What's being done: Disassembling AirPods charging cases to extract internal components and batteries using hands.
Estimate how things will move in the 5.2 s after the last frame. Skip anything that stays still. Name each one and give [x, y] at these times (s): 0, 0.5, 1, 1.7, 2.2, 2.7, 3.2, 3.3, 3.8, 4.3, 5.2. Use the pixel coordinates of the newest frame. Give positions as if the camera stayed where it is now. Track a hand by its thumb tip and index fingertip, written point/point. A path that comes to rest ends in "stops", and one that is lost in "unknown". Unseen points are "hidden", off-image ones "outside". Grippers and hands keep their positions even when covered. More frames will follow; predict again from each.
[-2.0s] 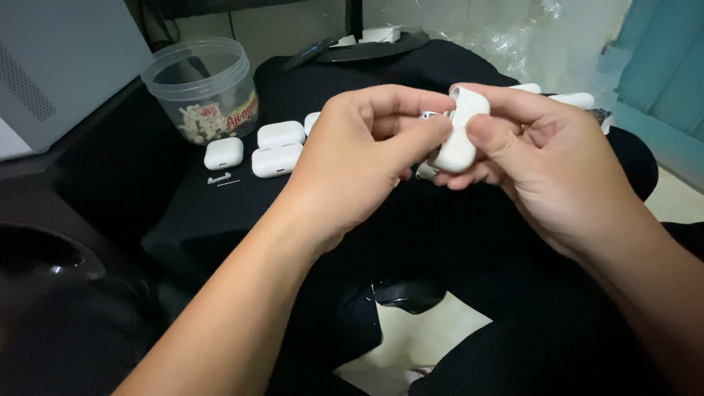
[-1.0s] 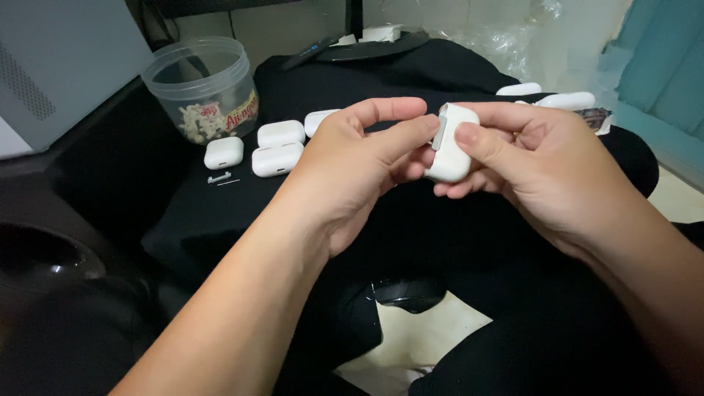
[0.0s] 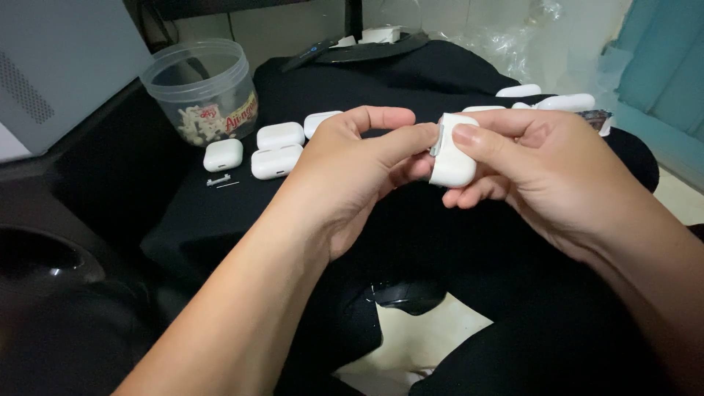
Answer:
white AirPods case outer shell: [454, 150] [459, 144] [457, 144] [463, 149] [465, 148] [465, 149] [462, 153] [461, 152] [463, 154] [585, 85] [556, 84]
small grey metal hinge: [437, 140] [439, 135] [439, 133] [442, 140] [445, 138] [443, 139] [441, 143] [441, 142] [442, 144] [445, 127] hidden
left hand: [426, 133]/[418, 125] [423, 127]/[426, 124] [424, 124]/[419, 119] [431, 131]/[427, 120] [428, 133]/[436, 130] [425, 132]/[426, 129] [427, 133]/[427, 123] [429, 133]/[428, 122] [429, 137]/[428, 126] [456, 138]/[447, 123] [381, 146]/[391, 143]
right hand: [468, 136]/[443, 131] [470, 128]/[444, 129] [470, 128]/[444, 126] [468, 136]/[447, 129] [471, 136]/[450, 129] [473, 137]/[448, 130] [470, 139]/[446, 132] [470, 138]/[451, 133] [469, 141]/[454, 130] [610, 65]/[574, 70] [591, 71]/[548, 62]

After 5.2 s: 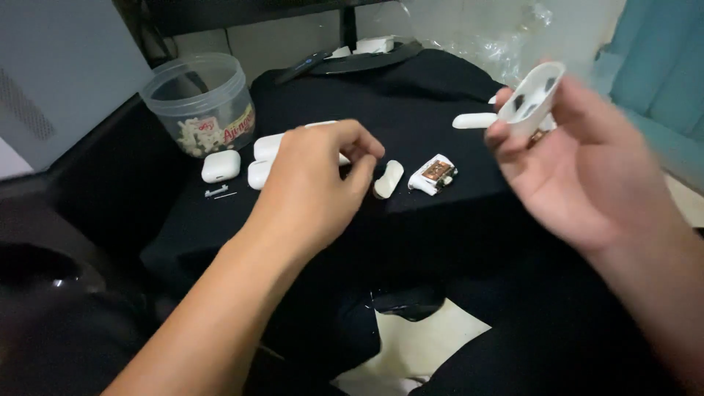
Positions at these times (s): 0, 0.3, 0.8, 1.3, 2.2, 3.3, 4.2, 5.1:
white AirPods case outer shell: [533, 97] [502, 103] [487, 122] [470, 122] [460, 127] [459, 135] [476, 143] [465, 159]
inner case assembly with copper coil: [433, 175] [415, 173] [398, 138] [370, 109] [381, 145] [379, 126] [417, 164] [394, 139]
left hand: [366, 160]/[376, 157] [419, 191]/[391, 182] [406, 168]/[398, 160] [358, 122]/[360, 118] [366, 147]/[364, 136] [354, 127]/[360, 131] [405, 156]/[411, 163] [371, 134]/[388, 138]
right hand: [564, 84]/[526, 74] [529, 91]/[511, 79] [510, 115]/[481, 88] [490, 148]/[451, 96] [483, 169]/[431, 98] [486, 136]/[424, 111] [445, 159]/[445, 133] [498, 124]/[455, 122]

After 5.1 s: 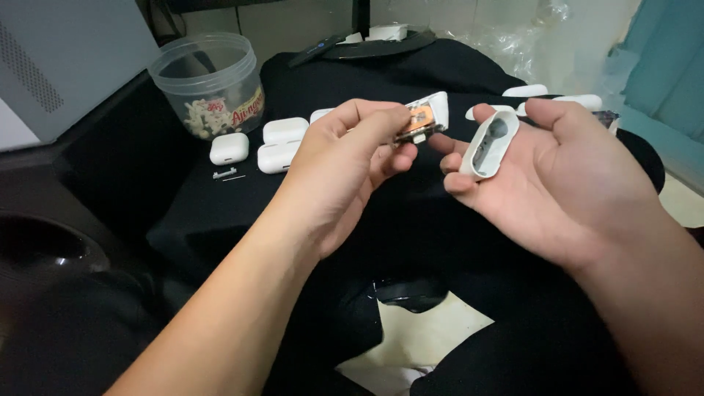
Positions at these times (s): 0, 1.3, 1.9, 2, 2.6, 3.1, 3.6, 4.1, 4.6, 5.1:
white AirPods case outer shell: [491, 144] [474, 177] [466, 154] [464, 152] [475, 138] [474, 137] [478, 131] [455, 151] [445, 160] [446, 161]
inner case assembly with copper coil: [421, 118] [455, 118] [430, 114] [429, 115] [450, 129] [459, 121] [470, 122] [454, 142] [441, 150] [442, 152]
left hand: [397, 112]/[412, 118] [423, 134]/[430, 127] [403, 122]/[408, 128] [405, 124]/[409, 129] [427, 139]/[423, 142] [442, 144]/[433, 152] [450, 143]/[458, 116] [435, 135]/[456, 115] [426, 139]/[434, 136] [427, 142]/[438, 137]
right hand: [529, 108]/[482, 105] [494, 113]/[425, 156] [497, 126]/[435, 131] [491, 133]/[431, 131] [453, 176]/[438, 116] [444, 168]/[455, 109] [451, 165]/[447, 102] [448, 175]/[413, 138] [439, 175]/[391, 134] [438, 182]/[390, 130]

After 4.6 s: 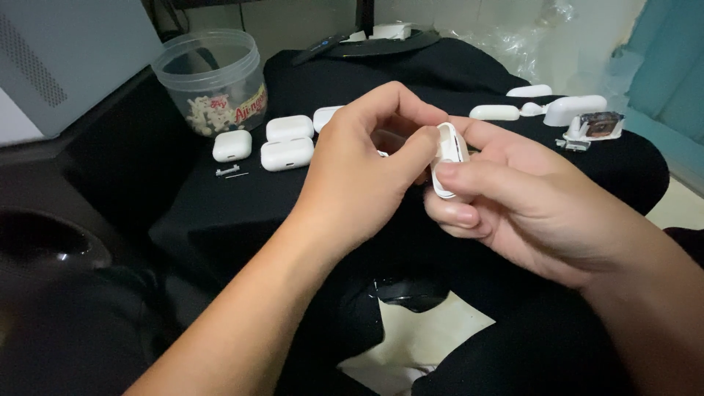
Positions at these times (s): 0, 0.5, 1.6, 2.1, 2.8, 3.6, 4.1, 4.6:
white AirPods case outer shell: [451, 160] [452, 161] [492, 151] [485, 154] [467, 161] [484, 156] [485, 157] [469, 136]
inner case assembly with copper coil: [447, 150] [447, 152] [488, 137] [481, 141] [456, 135] [449, 141] [435, 135] [424, 128]
small grey metal hinge: hidden hidden [338, 166] [339, 163] [407, 157] [396, 148] [381, 142] [391, 132]
left hand: [432, 138]/[440, 136] [432, 141]/[443, 136] [298, 126]/[317, 125] [333, 173]/[324, 161] [448, 154]/[443, 175] [427, 143]/[429, 165] [413, 135]/[414, 157] [397, 128]/[409, 152]
right hand: [445, 174]/[396, 133] [444, 181]/[395, 129] [506, 131]/[484, 109] [500, 130]/[478, 113] [479, 122]/[455, 115] [469, 130]/[460, 116] [473, 129]/[454, 122] [456, 143]/[455, 122]

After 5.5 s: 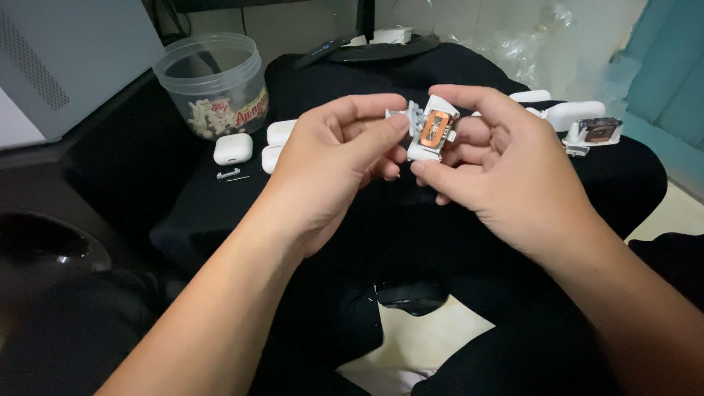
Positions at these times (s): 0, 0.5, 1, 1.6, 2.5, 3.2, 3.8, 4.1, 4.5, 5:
inner case assembly with copper coil: [433, 130] [426, 137] [425, 138] [429, 134] [445, 137] [448, 136] [447, 136] [440, 135] [438, 130] [441, 127]
small grey metal hinge: [406, 118] [398, 127] [396, 131] [398, 124] [416, 129] [420, 132] [417, 133] [416, 130] [412, 119] [412, 117]
left hand: [399, 124]/[408, 110] [391, 130]/[395, 119] [396, 137]/[389, 125] [399, 134]/[393, 119] [413, 136]/[412, 122] [413, 138]/[425, 127] [392, 117]/[414, 116] [396, 126]/[405, 101] [398, 122]/[397, 94] [415, 130]/[407, 103]
right hand: [428, 175]/[434, 97] [423, 180]/[417, 98] [424, 185]/[413, 105] [428, 177]/[421, 98] [441, 136]/[441, 101] [444, 136]/[447, 99] [455, 132]/[445, 98] [458, 136]/[440, 97] [453, 132]/[443, 92] [440, 129]/[448, 92]

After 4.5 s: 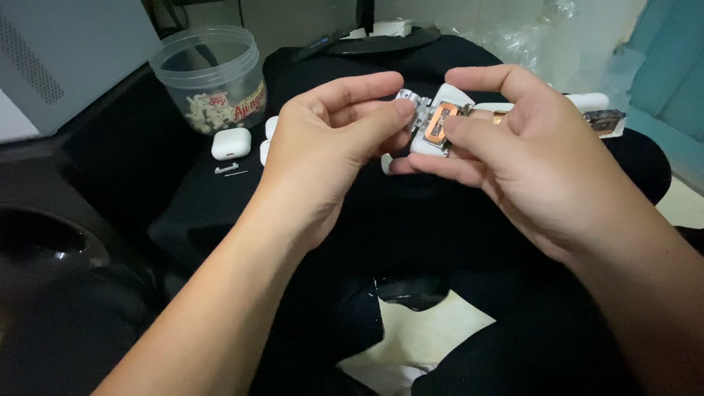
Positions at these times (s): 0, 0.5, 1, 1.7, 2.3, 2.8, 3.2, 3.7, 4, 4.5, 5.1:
inner case assembly with copper coil: [441, 121] [444, 117] [462, 78] [480, 63] [493, 75] [499, 73] [496, 69] [504, 60] [499, 60] [488, 64] [483, 65]
small grey metal hinge: [415, 109] [415, 107] [434, 92] [446, 84] [473, 88] hidden hidden hidden hidden hidden hidden
left hand: [400, 112]/[399, 84] [418, 121]/[409, 93] [440, 108]/[436, 82] [453, 99]/[446, 68] [465, 105]/[468, 83] [470, 98]/[471, 86] [470, 89]/[465, 95] [468, 96]/[465, 95] [470, 94]/[465, 95] [468, 93]/[458, 99] [466, 88]/[455, 98]
right hand: [457, 122]/[447, 81] [444, 120]/[451, 82] [461, 98]/[469, 52] [490, 68]/[505, 3] [507, 68]/[488, 32] [516, 74]/[497, 39] [510, 69]/[490, 37] [515, 77]/[499, 36] [509, 79]/[490, 35] [499, 68]/[474, 44] [493, 65]/[464, 39]

